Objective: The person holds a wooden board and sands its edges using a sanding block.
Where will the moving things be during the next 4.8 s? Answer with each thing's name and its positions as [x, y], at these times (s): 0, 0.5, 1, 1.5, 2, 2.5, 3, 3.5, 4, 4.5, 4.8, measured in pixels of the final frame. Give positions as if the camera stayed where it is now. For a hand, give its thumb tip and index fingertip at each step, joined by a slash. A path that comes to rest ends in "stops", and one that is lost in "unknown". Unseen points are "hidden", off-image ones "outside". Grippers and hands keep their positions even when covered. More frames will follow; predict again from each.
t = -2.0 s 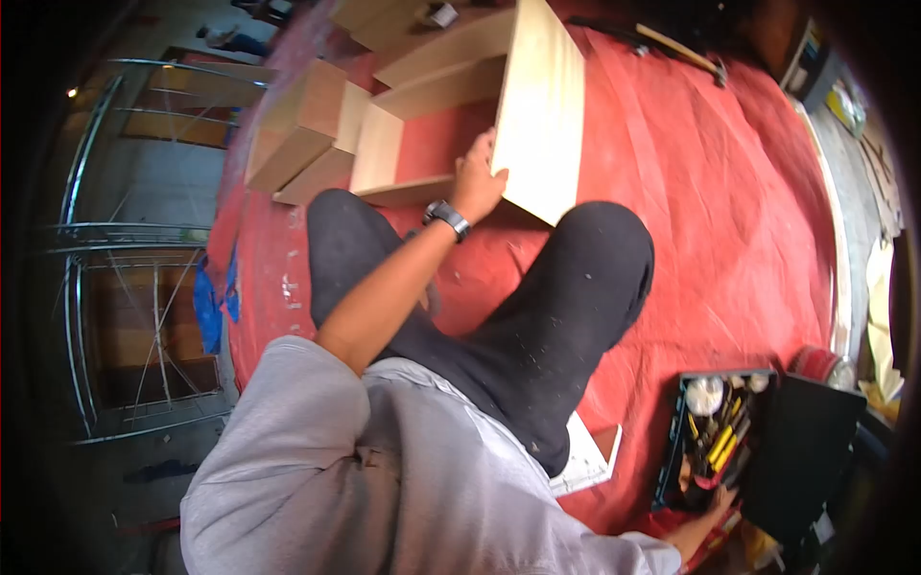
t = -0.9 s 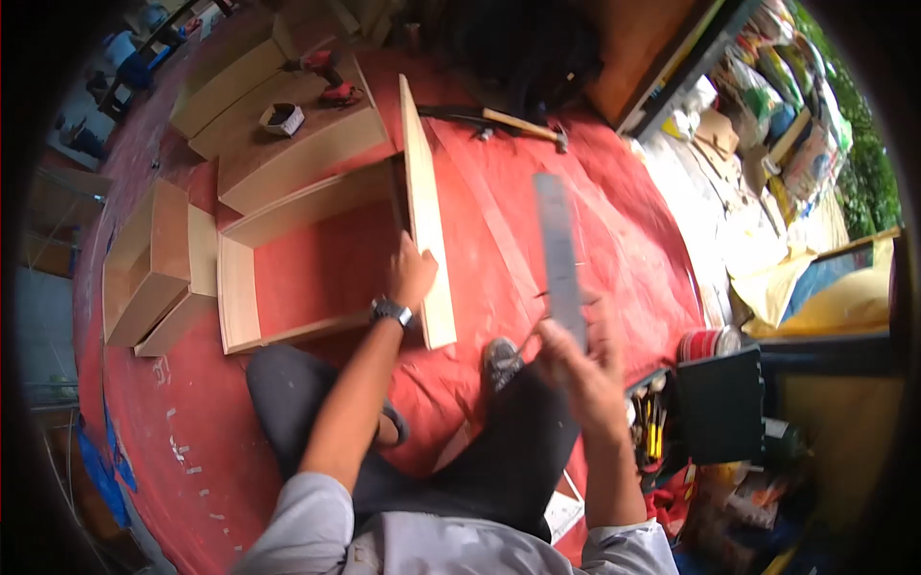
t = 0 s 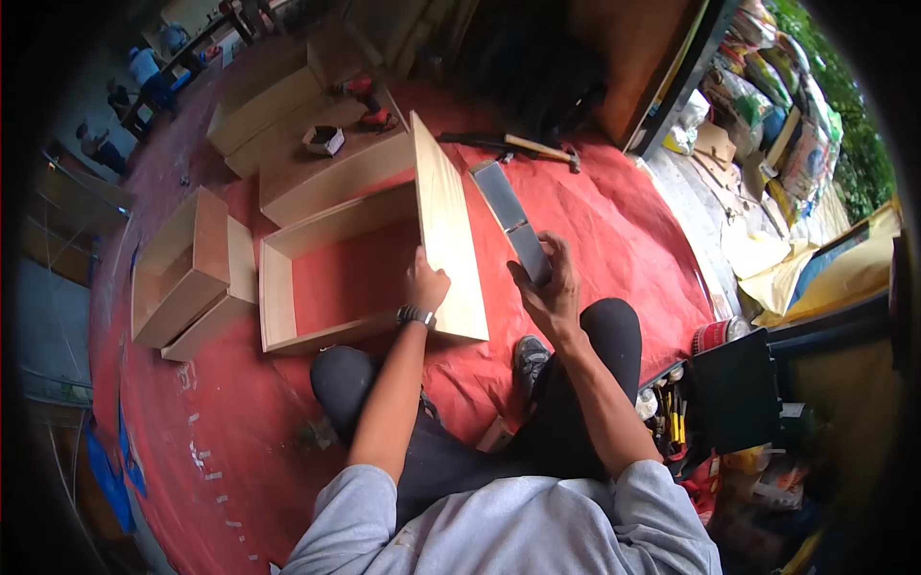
gray plane-like sanding block: [511, 223] [504, 249] [479, 244] [473, 254] [493, 250] [502, 267] [507, 264] [489, 306] [495, 286] [594, 270] [583, 281]
left hand: [440, 267]/[428, 247] [431, 268]/[413, 244] [481, 264]/[478, 230] [469, 255]/[468, 249] [415, 237]/[412, 241] [453, 272]/[462, 249] [452, 327]/[456, 302] [447, 292]/[457, 285] [460, 313]/[476, 301] [439, 302]/[400, 284] [446, 294]/[405, 288]
right hand: [515, 267]/[541, 235] [516, 298]/[543, 257] [496, 291]/[513, 252] [492, 292]/[503, 255] [507, 291]/[524, 255] [517, 299]/[521, 286] [519, 298]/[523, 283] [565, 290]/[517, 307] [497, 314]/[503, 281] [609, 266]/[592, 261] [596, 263]/[573, 276]

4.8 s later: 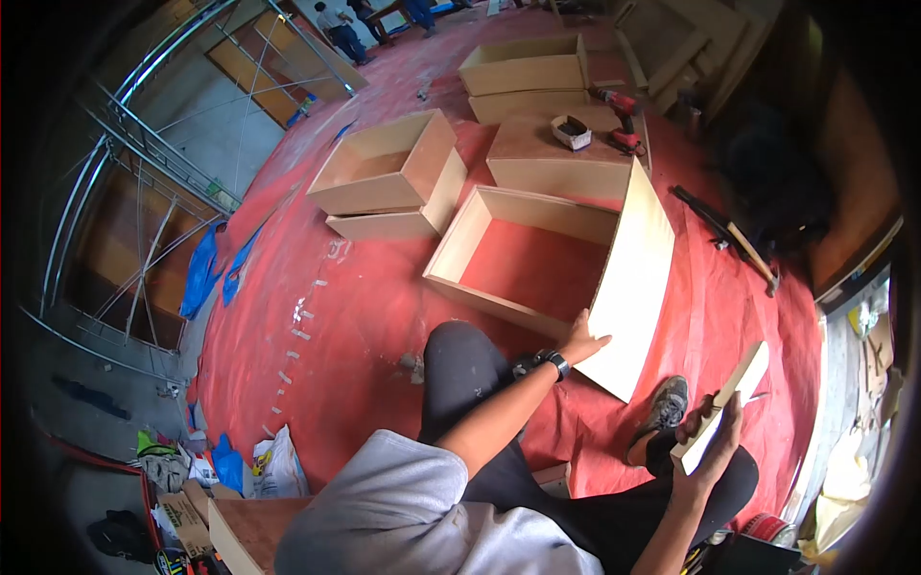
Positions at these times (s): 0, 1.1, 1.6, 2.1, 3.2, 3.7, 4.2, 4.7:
thin plywood board: [633, 280] [648, 294] [659, 300] [645, 304] [653, 335] stops
gray plane-like sanding block: [722, 407] [724, 412] [718, 400] [694, 402] [674, 288] [676, 261] [662, 294] [661, 268]
left hand: [610, 336]/[579, 307] [622, 392]/[615, 374] [633, 407]/[628, 365] [617, 424]/[615, 381] [615, 439]/[619, 425] [619, 439]/[634, 408] [619, 443]/[625, 435] [619, 441]/[632, 418]
right hand: [742, 398]/[719, 396] [740, 400]/[721, 401] [729, 394]/[713, 388] [713, 421]/[686, 398] [662, 305]/[682, 291] [666, 291]/[680, 281] [655, 321]/[678, 296] [654, 285]/[670, 272]

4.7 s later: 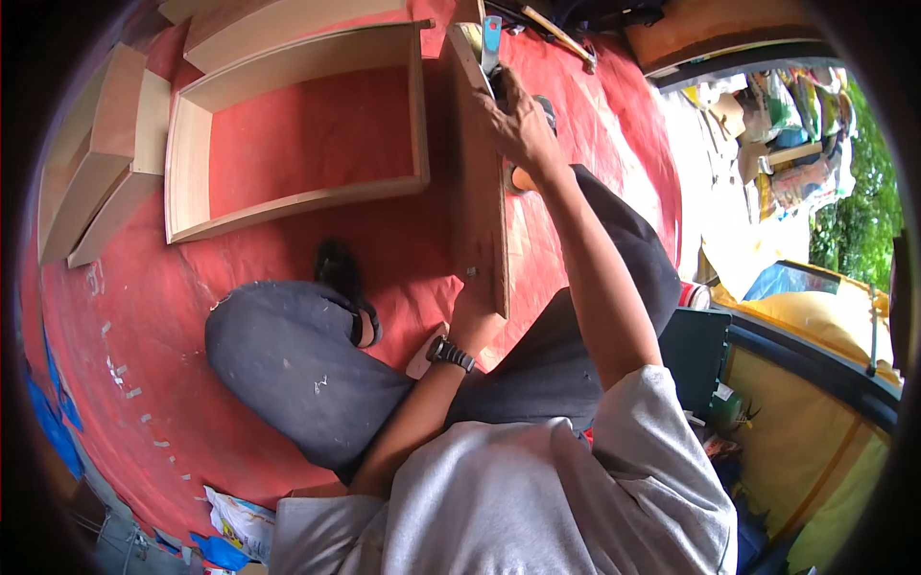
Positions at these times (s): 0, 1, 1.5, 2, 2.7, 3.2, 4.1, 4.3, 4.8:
thin plywood board: [482, 155] [476, 139] [473, 142] [475, 148] [473, 163] [473, 161] [491, 143] [496, 172] [591, 305]
gray plane-like sanding block: [479, 69] [491, 209] [493, 245] [489, 264] [478, 180] [481, 181] [549, 167] [580, 180] [758, 274]
left hand: [500, 294]/[501, 263] [502, 287]/[492, 250] [501, 283]/[491, 253] [503, 289]/[497, 260] [494, 287]/[491, 266] [493, 284]/[491, 260] [495, 265]/[496, 233] [509, 282]/[521, 250] [600, 390]/[665, 376]
right hand: [476, 95]/[493, 71] [492, 252]/[513, 202] [497, 291]/[518, 238] [490, 292]/[513, 236] [479, 225]/[504, 170] [482, 226]/[507, 174] [517, 220]/[543, 162] [559, 225]/[576, 186] [711, 309]/[735, 281]

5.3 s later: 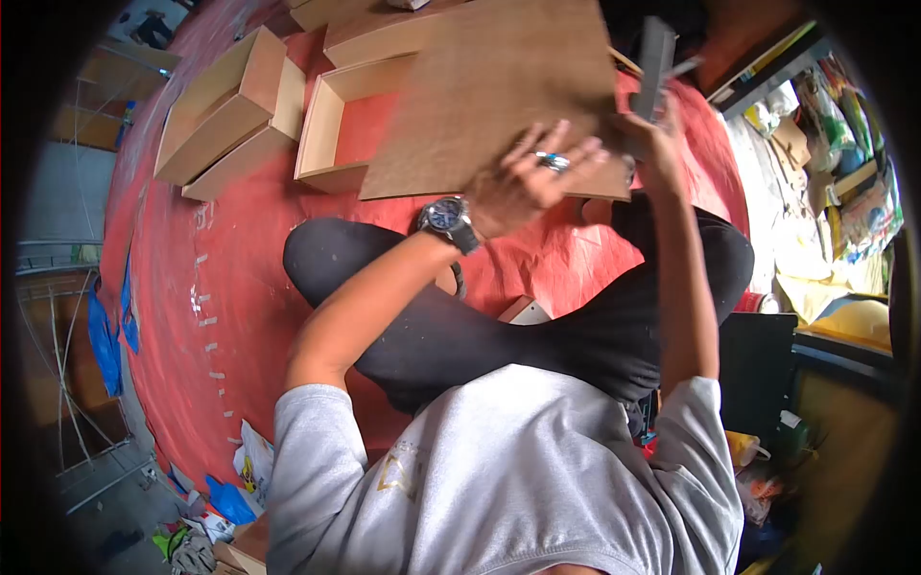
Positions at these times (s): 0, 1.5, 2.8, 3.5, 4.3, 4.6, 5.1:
thin plywood board: [504, 93] [497, 116] [510, 107] [514, 109] [516, 109] [517, 110] [513, 101]
gray plane-like sanding block: [651, 83] [598, 157] [570, 142] [578, 178] [574, 171] [628, 244] [594, 170]
left hand: [553, 176]/[604, 153] [542, 204]/[560, 169] [538, 118]/[534, 92] [539, 118]/[534, 94] unknown
right hand: [618, 114]/[638, 88] [601, 155]/[594, 165] [570, 141]/[569, 150] [579, 177]/[571, 182] [575, 170]/[571, 178] [626, 242]/[620, 247] [590, 166]/[587, 180]

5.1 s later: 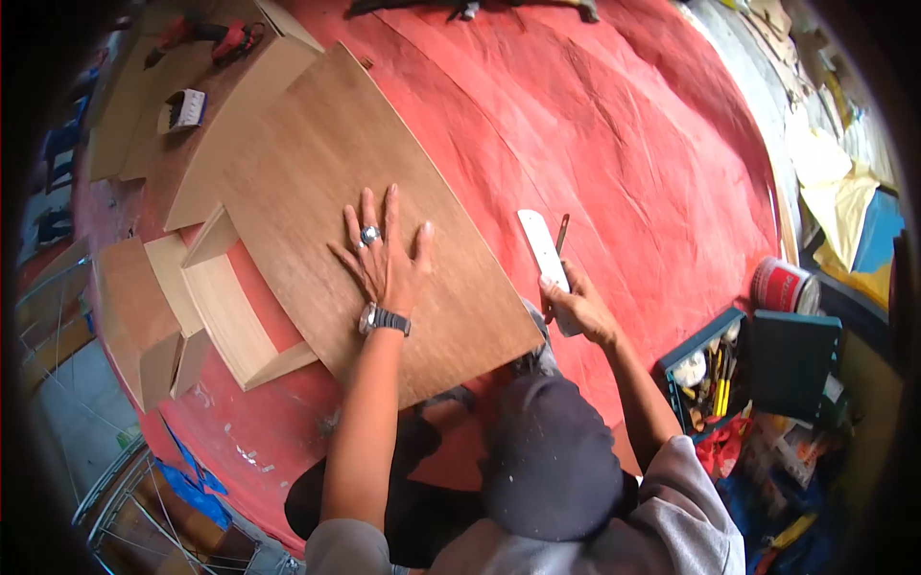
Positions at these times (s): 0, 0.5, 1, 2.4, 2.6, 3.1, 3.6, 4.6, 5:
thin plywood board: [374, 230] [369, 233] [371, 233] [385, 247] [385, 245] [376, 241] [377, 238] stops
gray plane-like sanding block: [548, 267] [517, 277] [532, 258] [548, 265] [516, 281] [524, 300] [486, 229] [480, 222] [524, 305]
left hand: [425, 227]/[392, 187] [382, 201]/[349, 165] [379, 174]/[350, 143] [378, 171]/[350, 140] [379, 172]/[355, 141] [387, 159]/[366, 127] [387, 156]/[366, 124] unknown
right hand: [540, 279]/[543, 281] [502, 325]/[510, 271] [527, 261]/[531, 264] [568, 291]/[540, 253] [535, 301]/[513, 271] [534, 324]/[520, 306] [497, 258]/[488, 242] [500, 229]/[478, 218] [537, 312]/[515, 301]

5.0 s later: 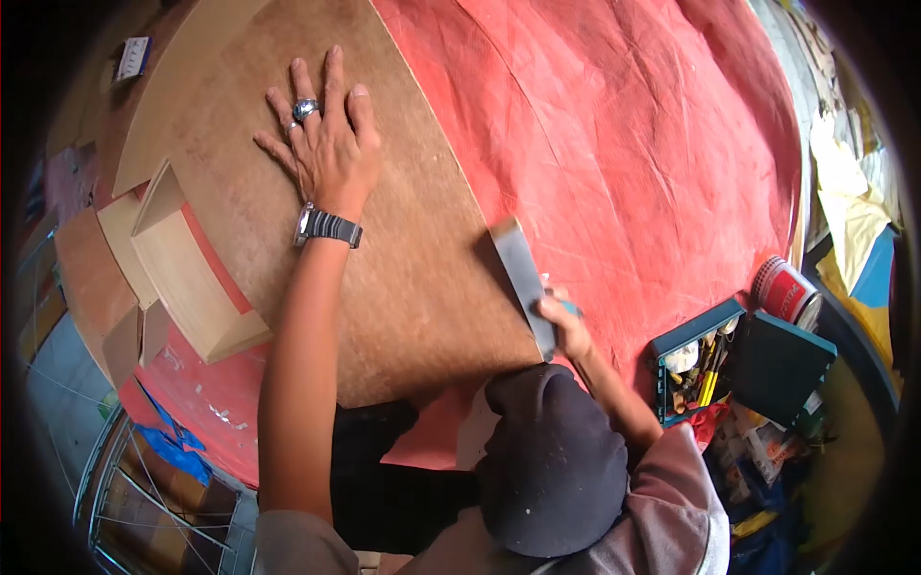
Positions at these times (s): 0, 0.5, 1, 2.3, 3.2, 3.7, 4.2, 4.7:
thin plywood board: [350, 201] [350, 200] [351, 199] hidden [342, 201] [335, 189] [338, 192] [340, 195]
gray plane-like sanding block: [525, 287] [501, 235] [471, 171] [477, 176] [453, 131] [491, 207] [473, 135] [490, 192]
right hand: [541, 302]/[512, 279] [517, 259]/[496, 250] [489, 192]/[472, 197] [489, 196]/[478, 205] [468, 150]/[444, 144] [500, 229]/[482, 198] [487, 138]/[456, 141] [502, 207]/[482, 189]

